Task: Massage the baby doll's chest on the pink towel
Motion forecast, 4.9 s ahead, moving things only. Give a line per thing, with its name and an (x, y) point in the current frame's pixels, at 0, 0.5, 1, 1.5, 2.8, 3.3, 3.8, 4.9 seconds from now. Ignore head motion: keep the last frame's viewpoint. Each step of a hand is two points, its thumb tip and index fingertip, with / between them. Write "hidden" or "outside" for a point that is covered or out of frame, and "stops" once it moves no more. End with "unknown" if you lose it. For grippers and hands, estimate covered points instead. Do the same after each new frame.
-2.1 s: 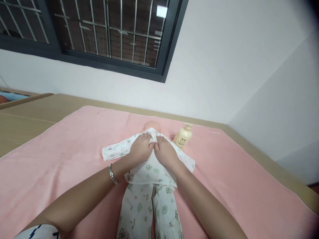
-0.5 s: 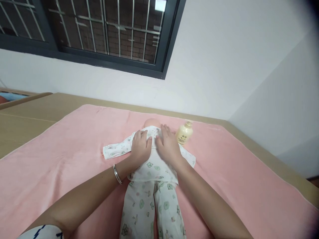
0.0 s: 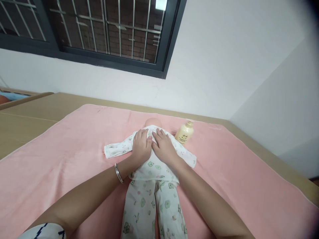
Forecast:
left hand: (149, 136)/(150, 130) (150, 135)/(150, 131) (159, 121)/(166, 121) (175, 111)/(181, 117) unknown
right hand: (153, 140)/(152, 131) (152, 141)/(151, 133) (185, 127)/(188, 118) (189, 128)/(187, 118) (144, 199)/(154, 151) (130, 229)/(119, 184) (156, 175)/(165, 137) (151, 142)/(148, 133)

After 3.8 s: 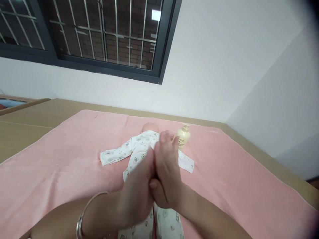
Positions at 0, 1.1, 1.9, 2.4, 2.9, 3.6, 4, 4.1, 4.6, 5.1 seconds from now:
left hand: (147, 136)/(166, 134) (144, 136)/(145, 132) (148, 143)/(147, 137) (149, 143)/(150, 138) (150, 145)/(149, 139) (151, 146)/(149, 139) (151, 145)/(148, 138) (151, 144)/(149, 138) (152, 145)/(151, 140) (149, 143)/(149, 138)
right hand: (150, 182)/(157, 144) (147, 147)/(144, 138) (153, 143)/(155, 139) (154, 142)/(156, 142) (154, 141)/(156, 139) (153, 141)/(154, 141) (155, 141)/(155, 142) (155, 141)/(155, 141) (156, 141)/(155, 141) (154, 141)/(154, 139)

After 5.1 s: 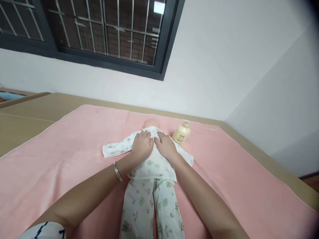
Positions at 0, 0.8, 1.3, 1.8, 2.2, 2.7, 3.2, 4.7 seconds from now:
left hand: (151, 138)/(151, 133) (150, 137)/(150, 135) (151, 138)/(153, 133) (146, 137)/(145, 127) (146, 136)/(145, 128) (149, 137)/(149, 130) (172, 114)/(179, 118) (151, 124)/(166, 126)
right hand: (156, 136)/(155, 134) (154, 141)/(153, 137) (155, 140)/(153, 136) (153, 139)/(151, 130) (151, 140)/(148, 133) (160, 136)/(156, 129) (192, 127)/(189, 117) (159, 132)/(157, 119)

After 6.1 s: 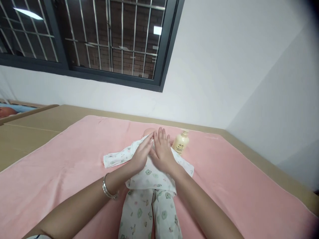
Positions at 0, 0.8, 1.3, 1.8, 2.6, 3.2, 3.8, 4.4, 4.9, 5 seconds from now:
left hand: (152, 139)/(157, 133) (147, 147)/(150, 142) (147, 148)/(149, 142) (149, 148)/(148, 142) (149, 149)/(152, 145) stops
right hand: (150, 148)/(152, 132) (148, 153)/(145, 145) (149, 150)/(149, 142) (151, 149)/(151, 146) (153, 147)/(153, 144) (151, 146)/(151, 142) stops

